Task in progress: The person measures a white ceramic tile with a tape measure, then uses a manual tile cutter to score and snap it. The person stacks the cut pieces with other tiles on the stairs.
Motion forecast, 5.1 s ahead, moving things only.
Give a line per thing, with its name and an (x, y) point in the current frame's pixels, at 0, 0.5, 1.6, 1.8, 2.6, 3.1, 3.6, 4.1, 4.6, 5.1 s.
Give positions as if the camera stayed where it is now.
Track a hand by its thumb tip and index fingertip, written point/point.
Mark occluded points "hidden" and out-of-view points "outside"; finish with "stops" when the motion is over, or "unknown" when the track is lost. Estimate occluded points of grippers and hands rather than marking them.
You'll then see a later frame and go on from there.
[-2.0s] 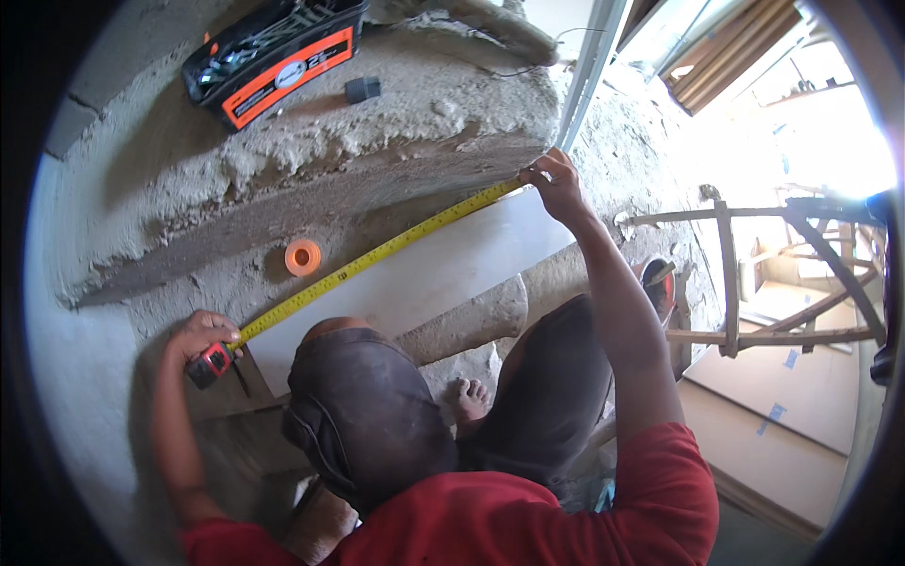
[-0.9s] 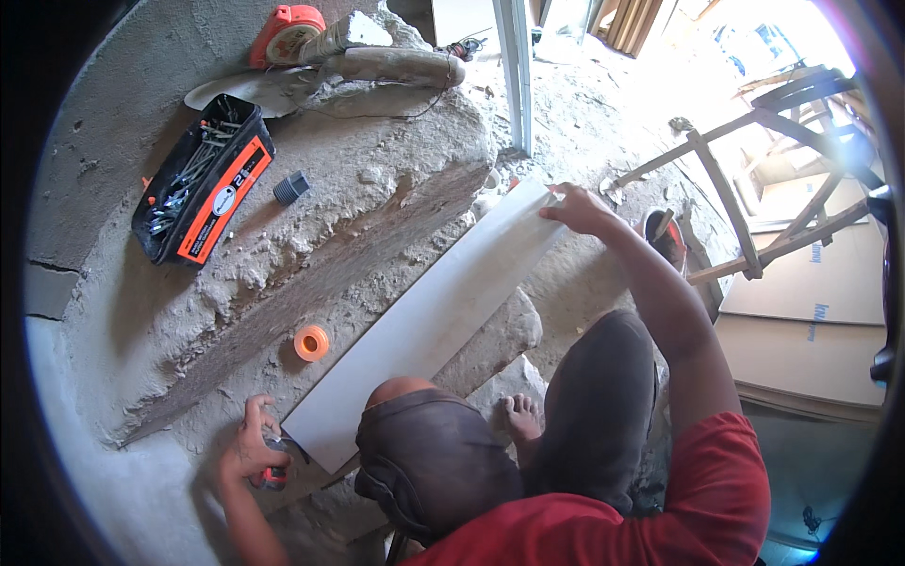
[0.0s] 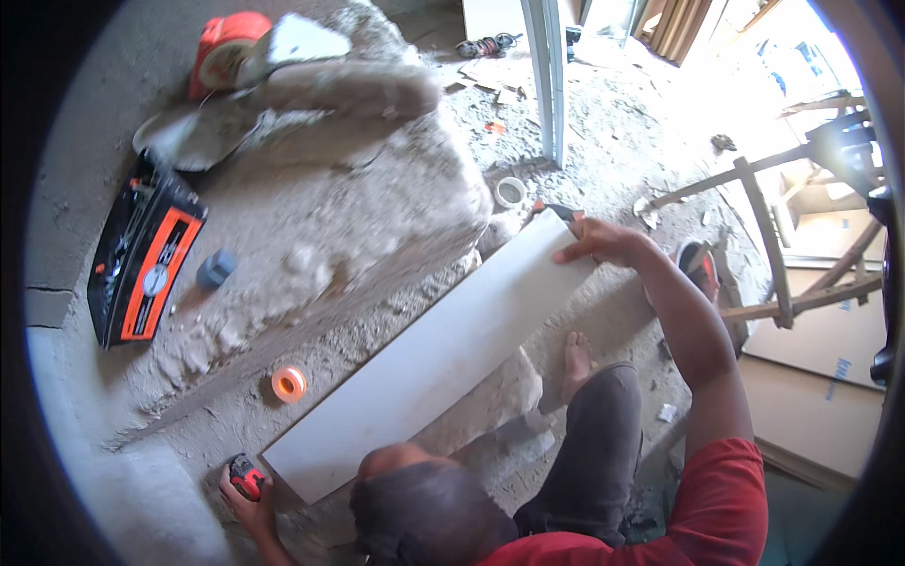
red and black tape measure: (246, 478) (287, 554) (584, 536) (581, 491) (675, 124) (633, 16) outside outside outside (304, 26)
long white ceramic tile: (431, 357) (454, 358) (821, 262) (822, 261) (785, 157) (738, 30) outside outside outside outside
left hand: (264, 481)/(225, 468) (309, 561)/(257, 547) (571, 515)/(512, 520) (572, 479)/(528, 475) (670, 161)/(612, 179) (627, 45)/(581, 62) outside/(590, 1) outside/(505, 0) (405, 9)/(403, 22) (306, 48)/(289, 66)
right hand: (556, 257)/(551, 252) (564, 289)/(543, 293) (852, 311)/(841, 299) (841, 313)/(831, 307) (820, 199)/(809, 200) (775, 55)/(770, 65) outside outside outside outside

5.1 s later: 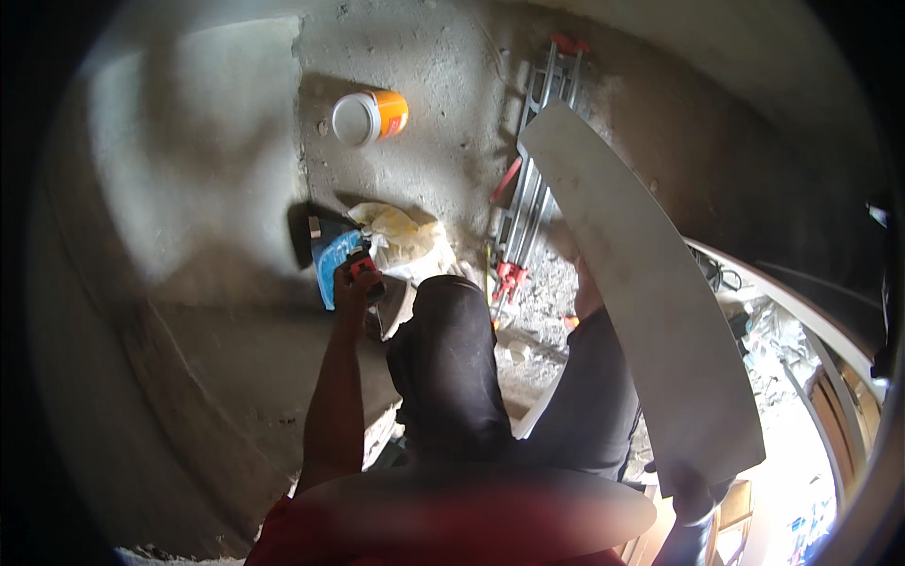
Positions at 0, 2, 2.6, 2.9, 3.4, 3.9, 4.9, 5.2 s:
red and black tape measure: (365, 273) (370, 94) stops
long white ceramic tile: (653, 290) (500, 193) (494, 78) (481, 87) (473, 109) (483, 114) (534, 96) (528, 86)
manual tile cutter with red fittings: (530, 191) (530, 191) (552, 168) (559, 155) (584, 170) (586, 172) (582, 170) (575, 176)
left hand: (374, 275)/(358, 264) (480, 123)/(472, 129) (411, 76)/(415, 83) (413, 89)/(411, 102) (423, 100)/(413, 113) (458, 93)/(439, 103) (527, 68)/(502, 67) (518, 67)/(507, 56)
right hand: (677, 465)/(689, 425) (549, 289)/(576, 247) (529, 192)/(575, 187) (526, 195)/(560, 196) (547, 209)/(579, 211) (555, 207)/(585, 208) (553, 203)/(584, 204) (551, 201)/(586, 202)

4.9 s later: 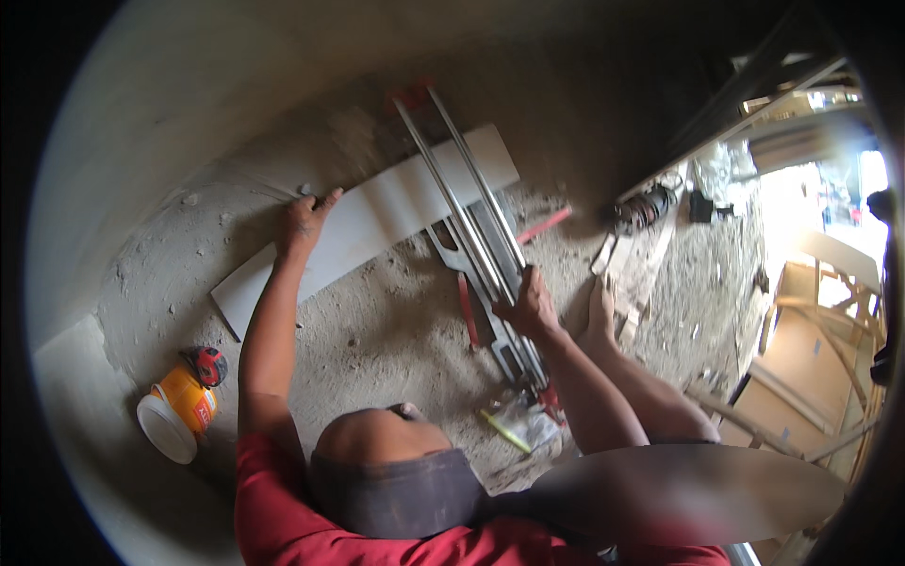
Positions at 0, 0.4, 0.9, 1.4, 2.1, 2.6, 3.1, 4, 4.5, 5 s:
manual tile cutter with red fittings: (481, 248) (485, 264) (478, 250) (470, 261) (484, 266) (487, 262) (492, 272) (482, 242) stops
left hand: (340, 192)/(312, 217) (328, 201)/(307, 203) (337, 261)/(323, 193) (331, 261)/(319, 193) unknown
right hand: (496, 305)/(523, 273) (492, 305)/(521, 269) (488, 306)/(517, 272) (527, 372)/(564, 326) (579, 435)/(589, 443) (557, 375)/(565, 391) (527, 314)/(534, 330) (530, 199)/(530, 198) (508, 179)/(512, 173) (502, 179)/(505, 173)

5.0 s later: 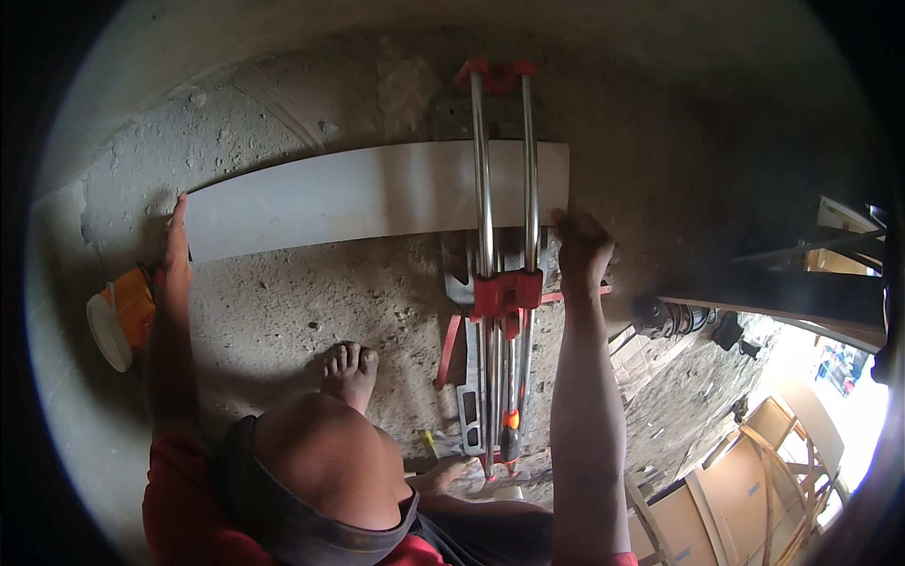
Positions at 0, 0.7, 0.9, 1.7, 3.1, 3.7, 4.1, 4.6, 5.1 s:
long white ceramic tile: (379, 192) (374, 190) (376, 188) (377, 186) (375, 175) (371, 174) (372, 171) (376, 183) (372, 174)
left hand: (180, 201)/(177, 211) (191, 212)/(192, 211) (195, 210)/(184, 208) stops
right hand: (556, 217)/(563, 211) (557, 206)/(559, 199) (558, 205)/(560, 198) (557, 202)/(557, 198) (494, 441)/(509, 440) (533, 426)/(535, 412) (566, 246)/(566, 237) (562, 216)/(559, 212) (548, 397)/(564, 393)

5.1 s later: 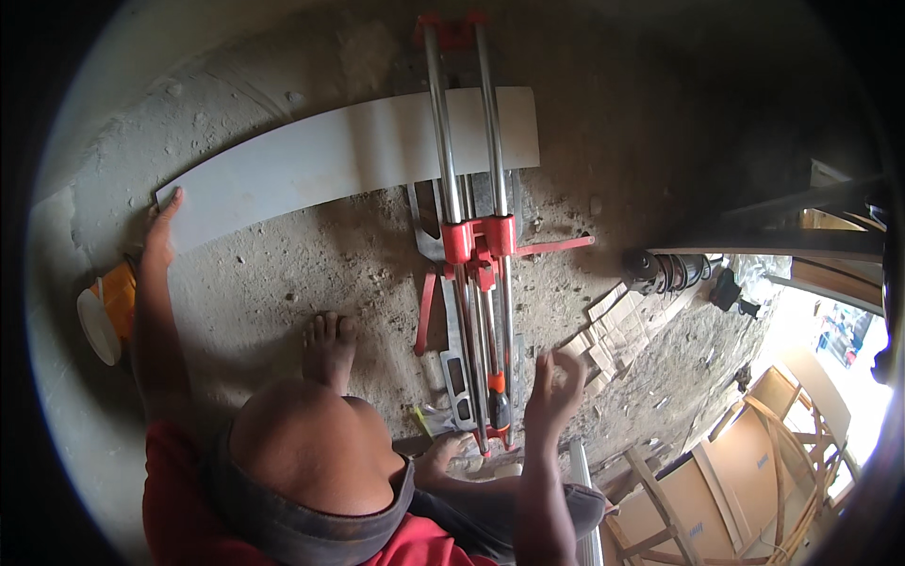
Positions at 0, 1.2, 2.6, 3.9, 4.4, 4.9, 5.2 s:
right hand: (536, 359)/(554, 354) (505, 433)/(533, 407) (520, 360)/(537, 327) (511, 367)/(543, 325) (507, 370)/(538, 329) (511, 373)/(541, 334) (504, 362)/(533, 328)

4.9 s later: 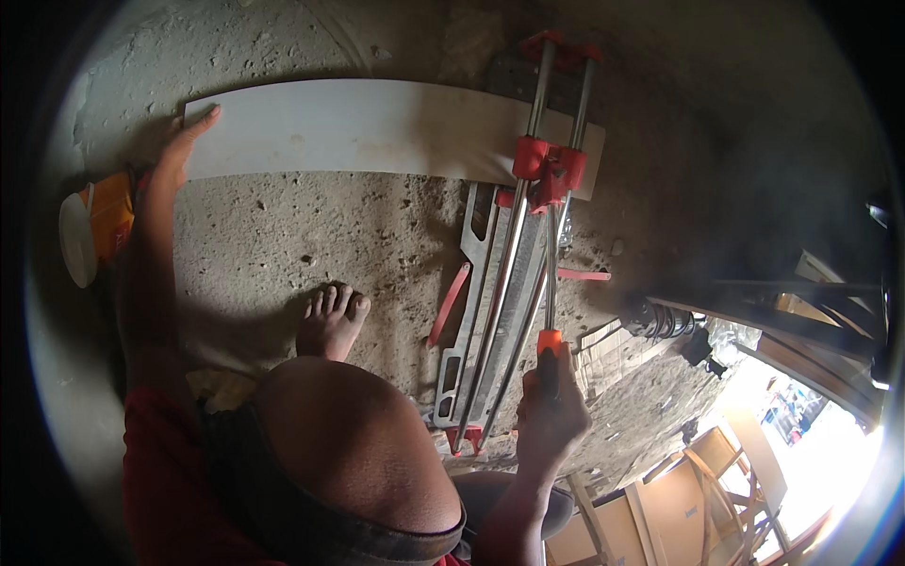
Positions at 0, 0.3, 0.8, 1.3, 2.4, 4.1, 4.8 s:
long white ceramic tile: (396, 127) (396, 127) (396, 126) (395, 129) (396, 131) (395, 148) (394, 128)
right hand: (523, 383)/(557, 353) (518, 372)/(551, 346) (530, 373)/(547, 345) (543, 358)/(528, 369) (536, 358)/(543, 341) (541, 311)/(561, 285) (550, 268)/(568, 244)

